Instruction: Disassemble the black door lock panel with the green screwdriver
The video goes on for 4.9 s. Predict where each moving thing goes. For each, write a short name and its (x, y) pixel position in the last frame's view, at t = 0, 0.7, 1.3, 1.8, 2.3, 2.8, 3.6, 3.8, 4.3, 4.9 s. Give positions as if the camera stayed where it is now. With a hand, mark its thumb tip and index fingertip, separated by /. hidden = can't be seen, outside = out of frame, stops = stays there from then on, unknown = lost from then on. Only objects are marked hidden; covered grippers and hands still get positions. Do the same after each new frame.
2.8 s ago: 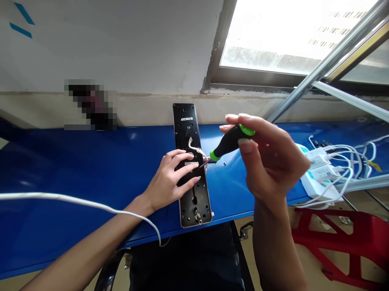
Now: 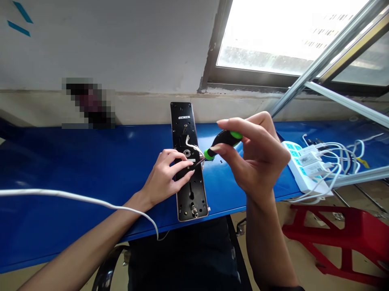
green and black screwdriver: (221, 142) (219, 143) (263, 136) (256, 145) (261, 147) (270, 146) (250, 120) (236, 117) (208, 108) (212, 104)
small black screw: (221, 162) (221, 162) (221, 162) (221, 162) (264, 154) (266, 154) (202, 135) (192, 130) hidden hidden
left hand: (191, 172)/(193, 164) (191, 172)/(194, 164) (205, 165)/(209, 161) (217, 162)/(216, 162) (220, 165)/(219, 166) (220, 164)/(216, 165) (195, 158)/(192, 158) (193, 156)/(191, 156) (183, 160)/(187, 149) (181, 162)/(183, 147)
right hand: (218, 144)/(224, 123) (213, 146)/(222, 122) (251, 143)/(284, 113) (248, 149)/(265, 130) (251, 151)/(270, 133) (258, 150)/(283, 131) (233, 128)/(271, 92) (219, 130)/(260, 82) (194, 124)/(212, 72) (200, 118)/(220, 70)

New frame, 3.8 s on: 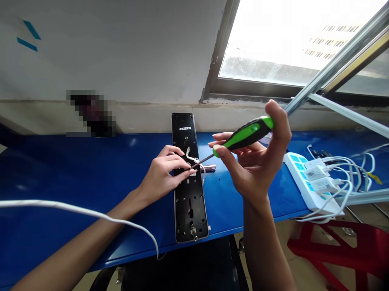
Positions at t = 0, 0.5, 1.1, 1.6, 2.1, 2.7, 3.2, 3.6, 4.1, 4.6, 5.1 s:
green and black screwdriver: (240, 138) (210, 129) (214, 126) (190, 134) (187, 136) (177, 137) (188, 135) (190, 131) (190, 133) (191, 137) (186, 133)
left hand: (194, 171)/(191, 171) (184, 174)/(187, 163) (181, 176)/(184, 160) (179, 177)/(181, 162) (180, 176)/(180, 162) (179, 176)/(181, 163) (180, 174)/(181, 163) stops
right hand: (222, 149)/(266, 106) (195, 142)/(215, 96) (201, 137)/(223, 95) (183, 150)/(194, 108) (190, 144)/(191, 112) (190, 137)/(170, 114) (206, 135)/(184, 107) (205, 134)/(185, 105) (198, 142)/(192, 109) (195, 149)/(191, 117) (198, 136)/(181, 113)

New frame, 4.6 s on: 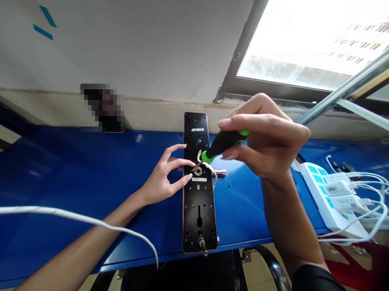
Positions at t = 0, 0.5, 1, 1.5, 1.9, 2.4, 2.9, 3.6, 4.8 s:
green and black screwdriver: (221, 145) (216, 140) (213, 137) (214, 143) (215, 143) (217, 147) (213, 140) (259, 123) (249, 146)
small black screw: (229, 186) (229, 186) (229, 186) (229, 186) (229, 186) (229, 186) (229, 186) (229, 186) (238, 187)
left hand: (190, 175)/(194, 166) (189, 175)/(193, 166) (188, 175)/(193, 166) (188, 175)/(193, 166) (188, 174)/(193, 163) (189, 175)/(193, 162) (190, 176)/(193, 163) (189, 170)/(195, 158) (204, 169)/(216, 165)
right hand: (221, 160)/(227, 122) (229, 145)/(213, 116) (230, 136)/(211, 105) (218, 152)/(215, 120) (218, 154)/(212, 124) (218, 158)/(209, 128) (220, 152)/(206, 121) (242, 146)/(266, 101) (242, 155)/(237, 137)

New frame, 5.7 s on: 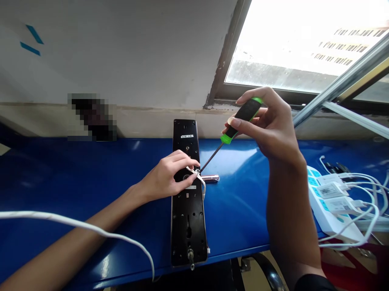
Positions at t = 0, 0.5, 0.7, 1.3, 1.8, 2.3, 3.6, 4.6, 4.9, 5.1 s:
green and black screwdriver: (238, 123) (238, 123) (242, 122) (247, 120) (245, 123) (229, 140) (222, 136) (229, 137) (224, 134) (222, 135)
right hand: (228, 127)/(240, 104) (228, 128)/(240, 105) (231, 125)/(244, 103) (236, 122)/(251, 101) (227, 137)/(248, 105) (216, 157)/(223, 128) (232, 135)/(226, 105) (216, 145)/(223, 111) (221, 139)/(222, 103) (225, 139)/(224, 101)

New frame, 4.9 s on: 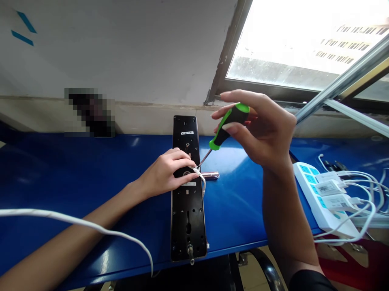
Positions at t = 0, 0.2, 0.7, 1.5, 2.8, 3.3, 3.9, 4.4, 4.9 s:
green and black screwdriver: (227, 129) (225, 130) (221, 131) (239, 122) (234, 121) (205, 127) (182, 136) (178, 139) (177, 137)
left hand: (197, 176)/(196, 169) (197, 176)/(197, 168) (196, 175)/(196, 166) (196, 176)/(197, 166) (193, 169)/(192, 169) (184, 170)/(185, 170) (164, 168)/(180, 167) (166, 171)/(169, 174) (168, 172)/(171, 176)
right hand: (223, 134)/(225, 97) (227, 134)/(227, 94) (229, 136)/(222, 96) (232, 131)/(246, 89) (224, 136)/(248, 85) (200, 144)/(210, 86) (185, 154)/(175, 105) (186, 152)/(180, 114) (191, 145)/(174, 105)

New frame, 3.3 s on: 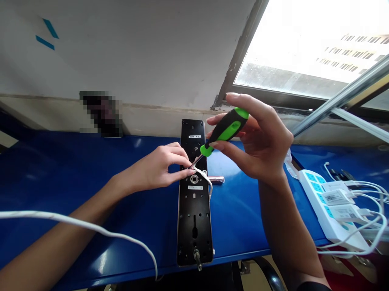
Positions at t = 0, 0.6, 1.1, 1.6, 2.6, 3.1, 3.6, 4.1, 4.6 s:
green and black screwdriver: (222, 133) (200, 142) (198, 146) (198, 143) (198, 142) (202, 148) (197, 139) (194, 143) (196, 137)
left hand: (193, 173)/(194, 173) (173, 171)/(188, 170) (175, 173)/(177, 176) (176, 175)/(179, 178) stops
right hand: (214, 150)/(233, 97) (199, 159)/(200, 114) (203, 157)/(206, 123) (210, 151)/(198, 114) (209, 143)/(205, 112) (204, 153)/(204, 123) (216, 137)/(196, 106) (208, 147)/(198, 114) (197, 146)/(189, 106)

